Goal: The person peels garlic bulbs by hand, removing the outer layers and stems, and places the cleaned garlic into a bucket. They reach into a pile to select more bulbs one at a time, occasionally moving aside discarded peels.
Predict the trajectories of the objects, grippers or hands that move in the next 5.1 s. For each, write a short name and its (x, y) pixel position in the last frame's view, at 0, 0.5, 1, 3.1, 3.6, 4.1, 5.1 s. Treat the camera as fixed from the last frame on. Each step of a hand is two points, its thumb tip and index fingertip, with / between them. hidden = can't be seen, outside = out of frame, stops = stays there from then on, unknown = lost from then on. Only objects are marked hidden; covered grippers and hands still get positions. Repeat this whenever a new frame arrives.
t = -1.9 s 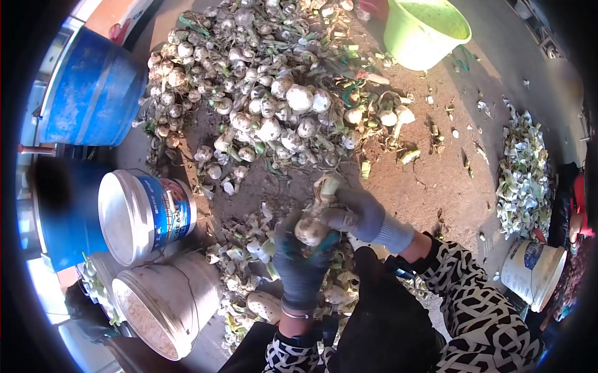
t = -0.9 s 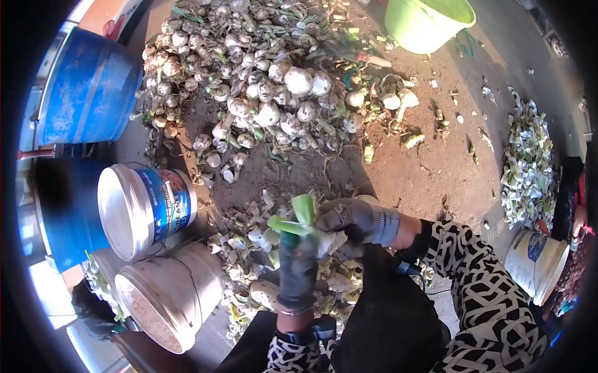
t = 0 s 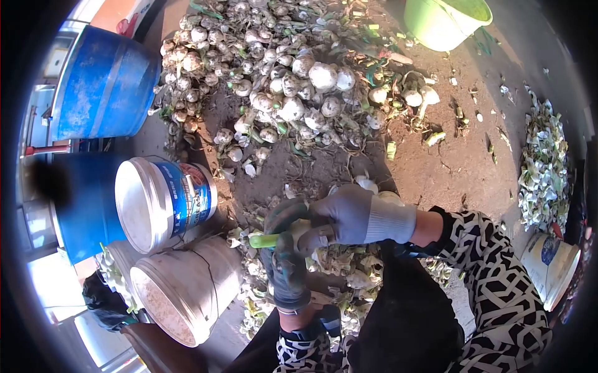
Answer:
garlic bulb: (299, 240) (289, 250) (172, 303) hidden hidden hidden hidden
garlic bulb: (344, 79) (344, 79) (344, 79) (322, 231) (267, 224) hidden hidden
garlic bulb: hidden hidden hidden (398, 136) (398, 136) (392, 135) (342, 227)
left hand: (279, 242)/(303, 212) (250, 234)/(278, 210) (167, 289)/(163, 279) (331, 227)/(323, 213) (287, 224)/(282, 209) (227, 214)/(234, 196) (347, 216)/(340, 197)
right hand: (309, 244)/(320, 225) (349, 247)/(350, 242) (370, 165)/(371, 155) (358, 209)/(354, 225) (380, 246)/(369, 232) (385, 148)/(389, 130) (360, 233)/(345, 232)

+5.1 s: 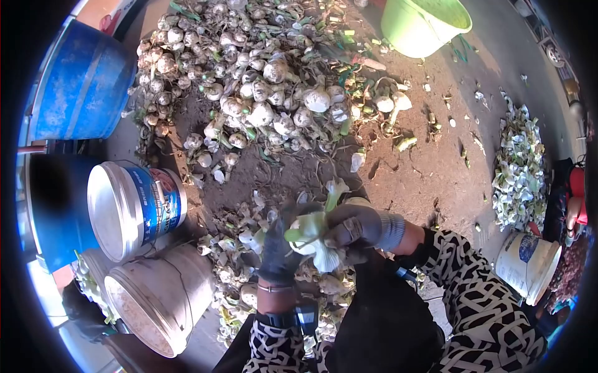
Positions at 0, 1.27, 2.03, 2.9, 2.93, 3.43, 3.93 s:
garlic bulb: (306, 236) (150, 221) (111, 303) hidden hidden hidden hidden
garlic bulb: (401, 101) (401, 101) (325, 204) (267, 217) (265, 217) (269, 237) (188, 256)
left hand: (315, 223)/(307, 204) (156, 223)/(153, 208) (108, 289)/(103, 287) (292, 230)/(266, 196) (288, 228)/(264, 200) (264, 230)/(256, 214) (198, 259)/(192, 246)
right hand: (328, 241)/(313, 240) (382, 155)/(383, 132) (323, 188)/(314, 195) (293, 203)/(288, 200) (293, 216)/(290, 217) (305, 209)/(299, 220) (345, 247)/(331, 231)

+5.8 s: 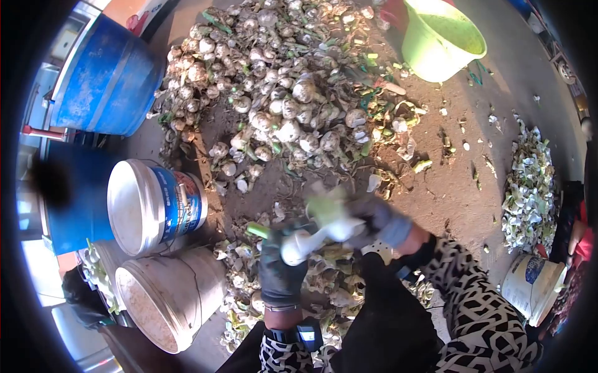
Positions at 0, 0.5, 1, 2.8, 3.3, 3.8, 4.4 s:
garlic bulb: (295, 248) (216, 253) hidden hidden hidden hidden hidden
garlic bulb: hidden hidden (321, 156) (256, 237) (122, 315) hidden hidden
garlic bulb: (356, 118) (356, 118) (356, 118) (356, 118) (356, 118) (309, 199) (310, 237)
left hand: (286, 240)/(288, 230) (217, 255)/(201, 247) (283, 238)/(249, 215) (234, 236)/(243, 221) (141, 303)/(131, 288) (323, 208)/(309, 189) (320, 234)/(316, 220)
right hand: (348, 215)/(333, 222) (365, 258)/(358, 252) (321, 161)/(320, 156) (411, 272)/(403, 277) (359, 132)/(369, 111) (326, 205)/(326, 185) (336, 230)/(329, 232)

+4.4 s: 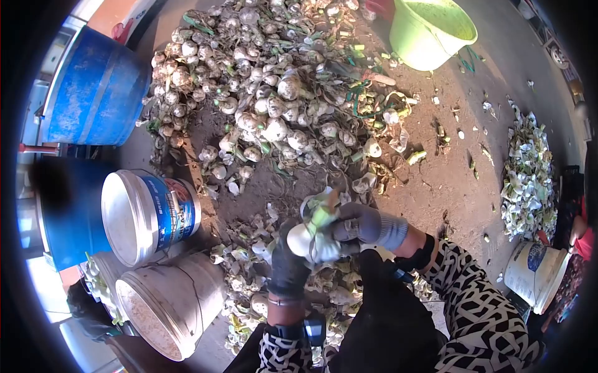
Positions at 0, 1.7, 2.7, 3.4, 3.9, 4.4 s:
garlic bulb: (372, 148) (364, 157) (316, 242) (236, 252) hidden hidden
garlic bulb: (362, 185) (362, 185) (362, 185) (362, 185) (357, 185) (330, 208)
left hand: (311, 236)/(306, 221) (228, 274)/(216, 255) (295, 239)/(297, 223) (218, 255)/(228, 237) (246, 259)/(228, 238) (333, 233)/(305, 207)
right hand: (328, 231)/(321, 234) (364, 170)/(353, 153) (318, 244)/(319, 253) (418, 300)/(382, 300) (364, 193)/(353, 176) (317, 221)/(325, 209)

